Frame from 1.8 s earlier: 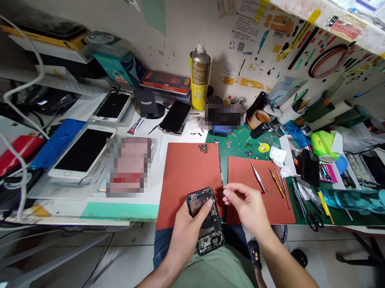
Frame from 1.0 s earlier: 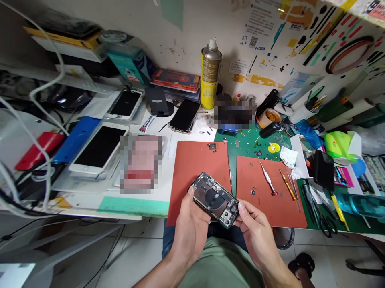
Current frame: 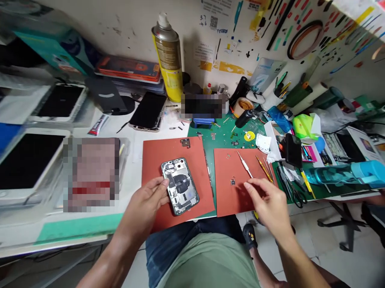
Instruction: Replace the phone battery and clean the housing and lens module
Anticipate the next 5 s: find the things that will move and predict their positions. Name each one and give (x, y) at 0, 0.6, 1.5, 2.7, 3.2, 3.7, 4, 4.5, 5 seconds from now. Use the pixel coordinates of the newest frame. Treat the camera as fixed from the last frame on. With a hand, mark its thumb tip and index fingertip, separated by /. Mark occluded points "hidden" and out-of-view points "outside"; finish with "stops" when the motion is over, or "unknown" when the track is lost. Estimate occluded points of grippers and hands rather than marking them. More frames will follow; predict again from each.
small black phone component: (233, 182) (233, 183) (176, 212) (173, 210) (173, 208) hidden hidden hidden hidden
metal tweezers: (268, 169) (268, 169) (268, 169) (268, 169) (268, 169) (268, 169) (268, 169) (267, 171) (256, 218)
left hand: (175, 179)/(173, 179) (174, 183)/(168, 188) (156, 222)/(172, 206) (164, 224)/(175, 212) (164, 218)/(174, 211) unknown
right hand: (246, 183)/(244, 184) (235, 184)/(235, 183) (181, 216)/(184, 212) (177, 214)/(182, 210) (177, 215)/(178, 208) (263, 184)/(260, 185) (273, 172)/(272, 175) (268, 177)/(272, 169) (254, 218)/(253, 209)

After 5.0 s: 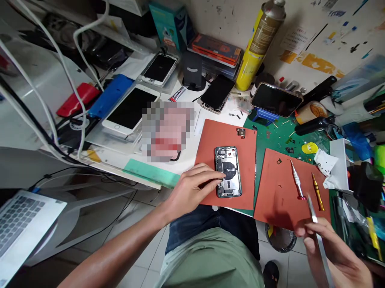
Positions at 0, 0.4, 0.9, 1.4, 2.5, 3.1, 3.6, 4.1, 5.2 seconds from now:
metal tweezers: (319, 242) (274, 210) (256, 204) (253, 202) stops
left hand: (219, 180)/(226, 177) (219, 184)/(226, 186) stops
right hand: (310, 240)/(306, 228) (265, 208)/(266, 206) (243, 202)/(248, 200) (240, 199)/(244, 197) stops

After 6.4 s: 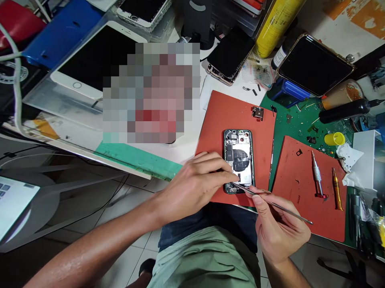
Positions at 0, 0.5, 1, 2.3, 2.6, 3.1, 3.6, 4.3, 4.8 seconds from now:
metal tweezers: (274, 203) (274, 203) (273, 203) (273, 202) (272, 203) (272, 203) (273, 203) (281, 225) (287, 224)
right hand: (254, 198)/(261, 198) (254, 197)/(260, 197) (254, 197)/(260, 197) (254, 197)/(260, 196) (253, 197)/(258, 196) (253, 197)/(259, 197) (254, 198)/(259, 197) (289, 220)/(312, 195) (277, 219)/(267, 212)

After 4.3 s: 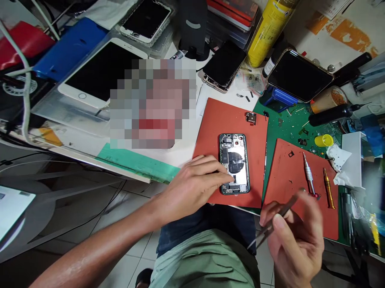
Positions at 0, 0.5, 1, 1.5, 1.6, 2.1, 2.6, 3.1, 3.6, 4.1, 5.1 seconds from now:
metal tweezers: (274, 222) (278, 221) (252, 241) (250, 238) (250, 238) (245, 238) (243, 239) (243, 237) (244, 239) (285, 200) (272, 186)
left hand: (224, 179)/(236, 182) (226, 179)/(236, 182) (226, 180)/(235, 182) (225, 180)/(236, 182) (225, 179)/(236, 182) (224, 180)/(235, 182) (225, 180)/(235, 181) (225, 180)/(235, 182) (225, 180)/(235, 181) (223, 188)/(237, 186) (213, 196)/(227, 189)
right hand: (281, 218)/(300, 193) (269, 217)/(260, 210) (234, 208)/(232, 203) (232, 210)/(233, 204) (232, 209)/(232, 204) (230, 208)/(225, 209) (230, 209)/(226, 207) (229, 208)/(225, 204) (230, 210)/(225, 208) (275, 205)/(264, 215) (256, 187)/(253, 193)

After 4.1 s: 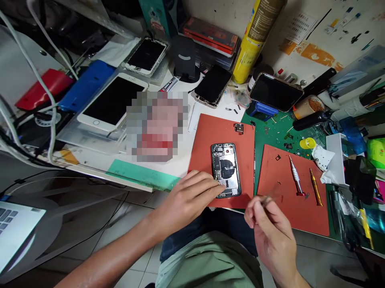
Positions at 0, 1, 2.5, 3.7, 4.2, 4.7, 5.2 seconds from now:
metal tweezers: (266, 199) (258, 190) (323, 187) (323, 192) stops
silver screwdriver with red cap: (296, 176) (296, 176) (296, 176) (329, 202) (314, 198) (274, 193) (254, 190)
left hand: (215, 193)/(227, 190) (209, 200)/(220, 193) unknown
right hand: (259, 204)/(251, 214) (243, 190)/(243, 195) (336, 199)/(325, 193) (332, 203)/(332, 206) (315, 198)/(327, 193) (280, 192)/(288, 184) (258, 190)/(266, 181)

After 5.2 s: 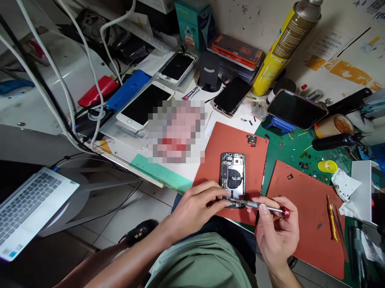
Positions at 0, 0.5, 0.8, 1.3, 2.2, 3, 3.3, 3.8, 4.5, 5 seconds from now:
silver screwdriver with red cap: (259, 206) (257, 206) (258, 206) (258, 208) (268, 228) (246, 229) (245, 229) (245, 230) (247, 232) (240, 224)
left hand: (227, 201)/(231, 198) (226, 198)/(229, 201) (225, 198)/(228, 201) (225, 200)/(229, 202) (216, 214)/(223, 208) stops
right hand: (263, 208)/(273, 201) (260, 208)/(272, 201) (261, 209)/(271, 203) (259, 211)/(272, 203) (260, 227)/(284, 222) (245, 228)/(250, 215) (243, 229)/(246, 218) (243, 232)/(240, 219) (242, 234)/(241, 220) (235, 220)/(233, 217)

